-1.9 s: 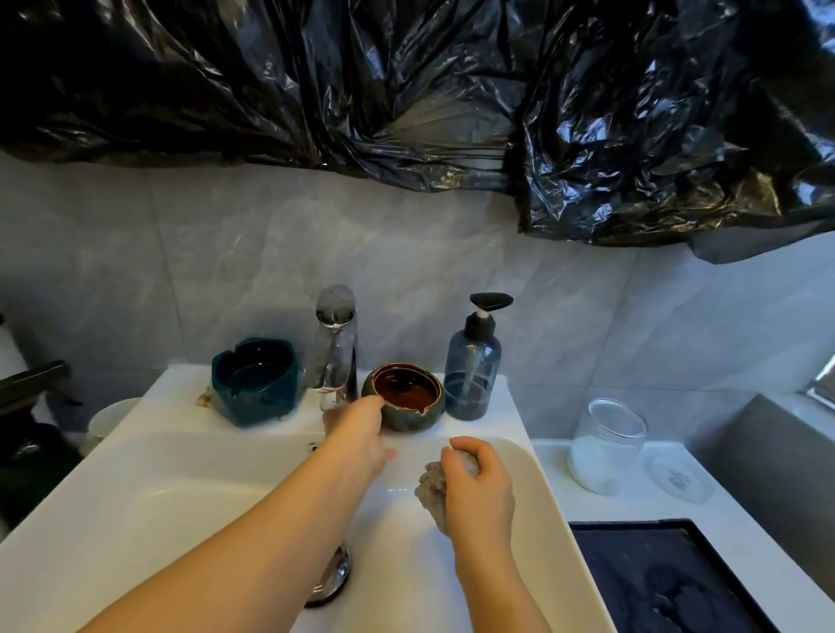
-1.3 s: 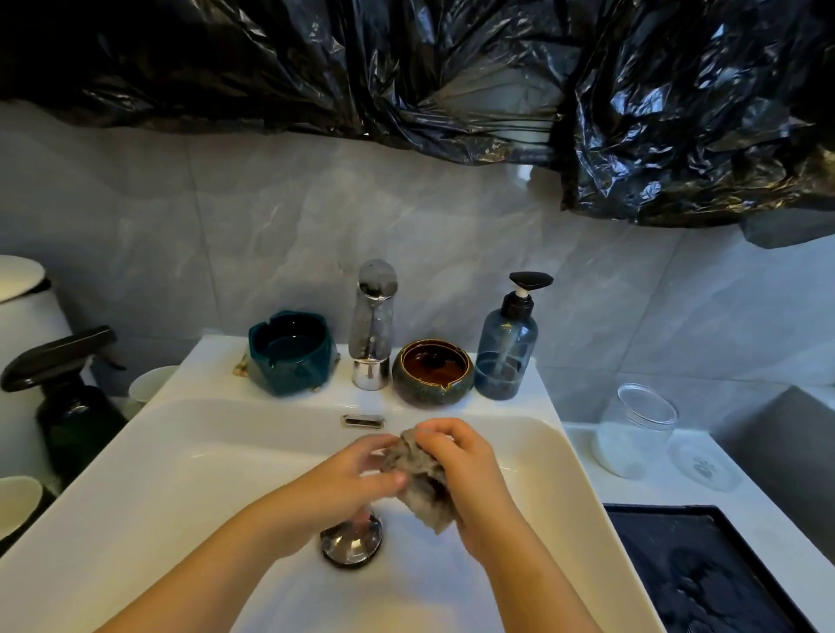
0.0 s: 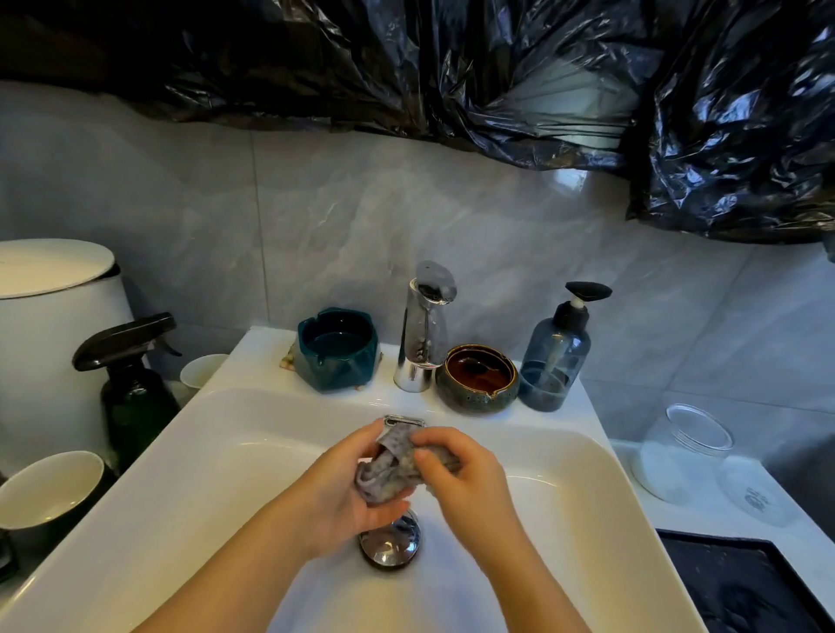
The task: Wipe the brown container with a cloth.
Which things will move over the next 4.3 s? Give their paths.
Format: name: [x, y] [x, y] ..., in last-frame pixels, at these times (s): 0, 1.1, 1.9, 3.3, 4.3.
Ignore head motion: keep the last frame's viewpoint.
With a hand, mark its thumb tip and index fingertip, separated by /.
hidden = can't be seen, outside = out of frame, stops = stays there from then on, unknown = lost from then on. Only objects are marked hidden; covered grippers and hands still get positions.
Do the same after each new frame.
gray dotted cloth: [394, 465] [402, 512] [412, 468] hidden hidden
left hand: [393, 431]/[414, 453] [392, 526]/[406, 510] [414, 518]/[407, 458] [358, 537]/[382, 517] [398, 513]/[398, 508]
right hand: [415, 449]/[405, 434] [419, 508]/[414, 482] [425, 460]/[422, 442] [409, 546]/[411, 545] [428, 519]/[420, 514]

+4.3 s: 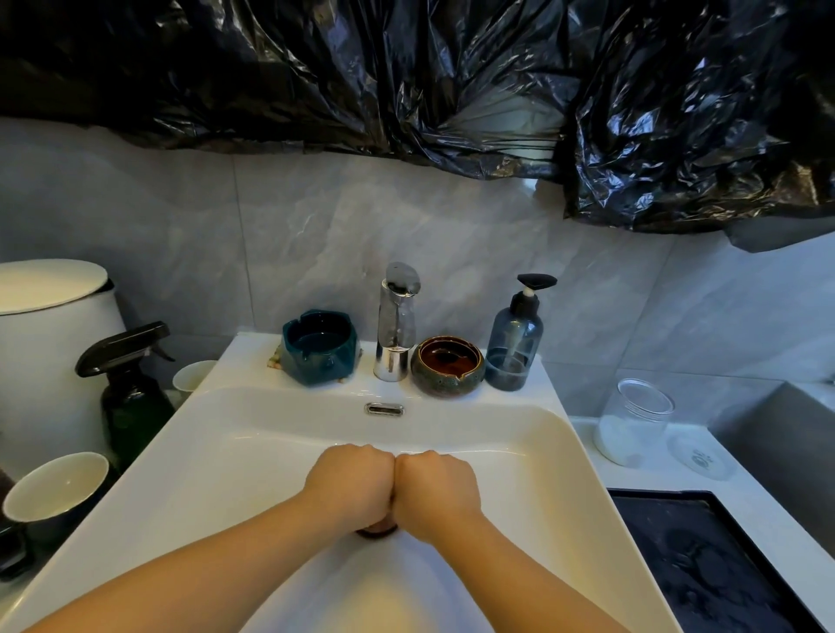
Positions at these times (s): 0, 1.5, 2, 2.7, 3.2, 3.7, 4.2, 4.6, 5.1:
gray dotted cloth: hidden [382, 434] [368, 455] [409, 458] [394, 447] [377, 440] [384, 449] [405, 447] [374, 459]
left hand: [381, 484]/[382, 482] [377, 443]/[384, 413] [355, 406]/[361, 395] [372, 430]/[376, 428] [328, 431]/[325, 382] [305, 420]/[305, 403] [335, 424]/[339, 413] [348, 422]/[353, 446] [366, 421]/[380, 418]
right hand: [408, 487]/[401, 483] [399, 429]/[395, 415] [374, 451]/[394, 416] [439, 388]/[395, 394] [472, 389]/[470, 392] [460, 440]/[447, 404] [469, 403]/[468, 415] [476, 395]/[477, 411] [403, 425]/[403, 399]

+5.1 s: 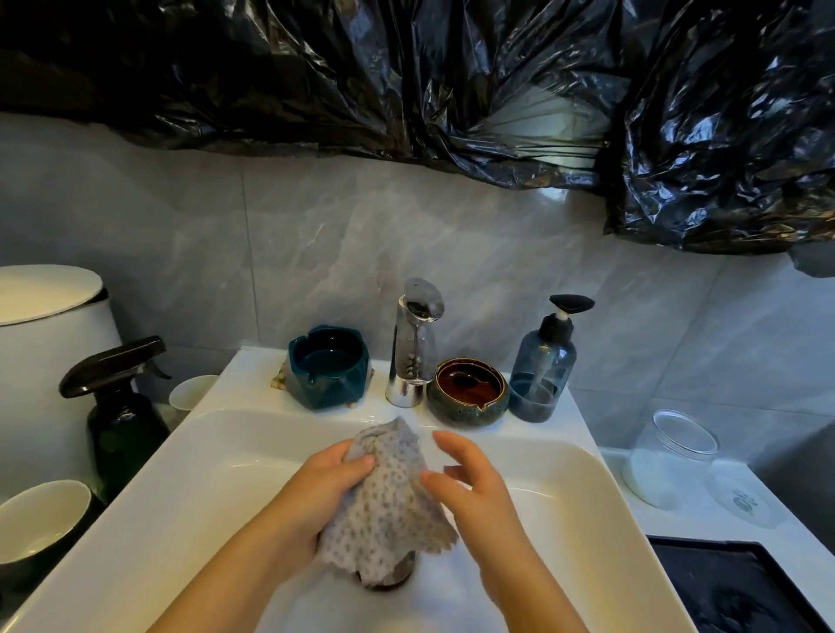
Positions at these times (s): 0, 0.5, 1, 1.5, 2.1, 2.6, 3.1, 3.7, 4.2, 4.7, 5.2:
brown and green ceramic container: [467, 393] [467, 393] [474, 413] [414, 485] [409, 484] [428, 473] [441, 482] [431, 502] [434, 490] [424, 497] [417, 488]
gray dotted cloth: [385, 502] [513, 508] [531, 503] [419, 511] [410, 528] [442, 510] [466, 518] [459, 523] [453, 532] [444, 530] [443, 527]
left hand: [377, 458]/[392, 453] [451, 422]/[469, 404] [484, 432]/[481, 411] [424, 464]/[454, 459] [436, 467]/[452, 458] [445, 473]/[453, 472] [449, 471]/[453, 472] [455, 472]/[466, 479] [445, 449]/[466, 464] [443, 438]/[464, 493] [409, 424]/[444, 443]
right hand: [419, 466]/[420, 434] [514, 444]/[515, 447] [533, 445]/[536, 454] [425, 441]/[408, 428] [420, 435]/[412, 414] [448, 413]/[434, 406] [466, 416]/[449, 412] [446, 418]/[428, 423] [450, 411]/[416, 439] [439, 425]/[420, 430] [436, 427]/[419, 424]

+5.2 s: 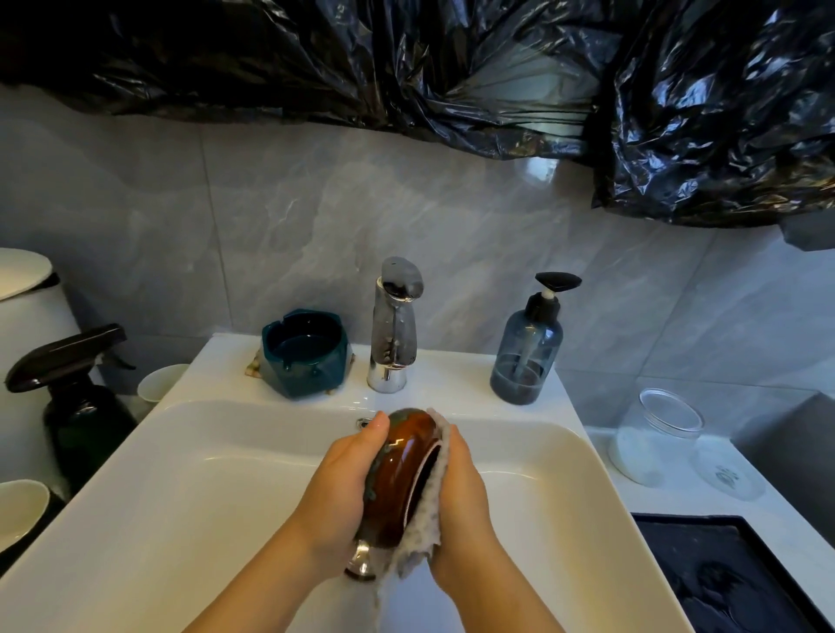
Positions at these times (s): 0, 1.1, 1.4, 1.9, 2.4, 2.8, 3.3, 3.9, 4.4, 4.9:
brown and green ceramic container: [397, 478] [391, 482] [386, 485] [388, 486] [379, 479] [367, 474] [382, 464] [387, 471] [352, 459] [363, 462]
gray dotted cloth: [425, 516] [411, 518] [412, 513] [438, 526] [407, 522] [392, 519] [417, 508] [428, 512] [390, 508] [404, 513]
left hand: [386, 412]/[426, 430] [383, 407]/[414, 426] [387, 409]/[420, 431] [376, 417]/[409, 447] [363, 411]/[393, 431] [347, 409]/[381, 427] [348, 401]/[394, 420] [400, 424]/[399, 439] [348, 406]/[396, 447] [352, 404]/[405, 429]
right hand: [417, 413]/[400, 410] [424, 413]/[405, 402] [420, 401]/[402, 387] [442, 413]/[418, 426] [414, 417]/[390, 414] [392, 428]/[395, 404] [442, 416]/[424, 420] [389, 448]/[397, 429] [342, 520]/[334, 505] [391, 449]/[368, 456]

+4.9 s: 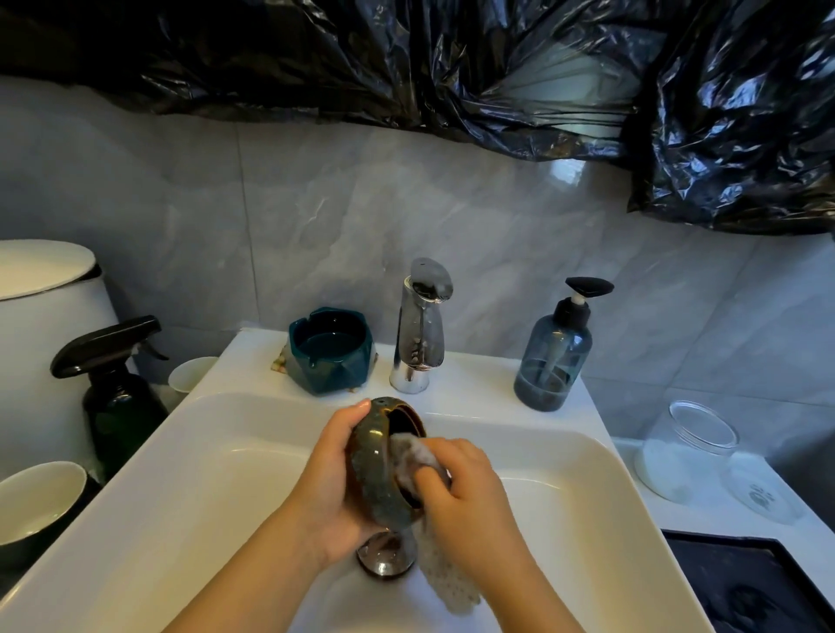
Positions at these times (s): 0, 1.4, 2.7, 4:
gray dotted cloth: [428, 516] [414, 552] [400, 495] [393, 457]
left hand: [378, 404]/[429, 431] [418, 443]/[434, 438] [368, 402]/[422, 426] [355, 398]/[420, 426]
right hand: [415, 451]/[393, 456] [366, 504]/[370, 445] [348, 529]/[352, 477] [389, 526]/[364, 470]

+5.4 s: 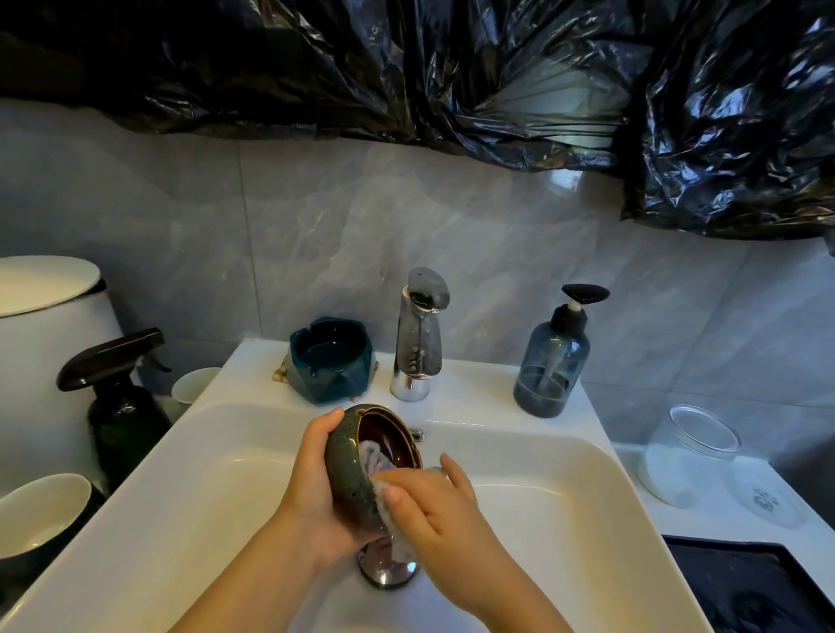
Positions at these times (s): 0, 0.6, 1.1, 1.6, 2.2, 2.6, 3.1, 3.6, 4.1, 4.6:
brown and green ceramic container: [373, 466] [426, 474] [426, 483] [431, 478] [428, 477] [436, 477] [436, 474] [428, 474] [402, 500] [421, 518]
gray dotted cloth: [384, 489] [447, 538] [450, 538] [452, 547] [450, 551] [460, 551] [455, 555] [451, 543] [421, 452] [453, 516]
left hand: [350, 399]/[410, 442] [410, 407]/[442, 439] [445, 443]/[428, 412] [459, 449]/[427, 402] [410, 419]/[458, 456] [469, 469]/[427, 381] [470, 464]/[435, 394] [462, 465]/[426, 402] [406, 436]/[455, 481] [445, 459]/[440, 438]
right hand: [381, 473]/[350, 478] [441, 422]/[414, 442] [449, 420]/[415, 440] [454, 421]/[415, 445] [450, 425]/[416, 454] [468, 421]/[425, 440] [461, 421]/[422, 447] [470, 419]/[427, 439] [418, 467]/[400, 403] [448, 452]/[449, 449]

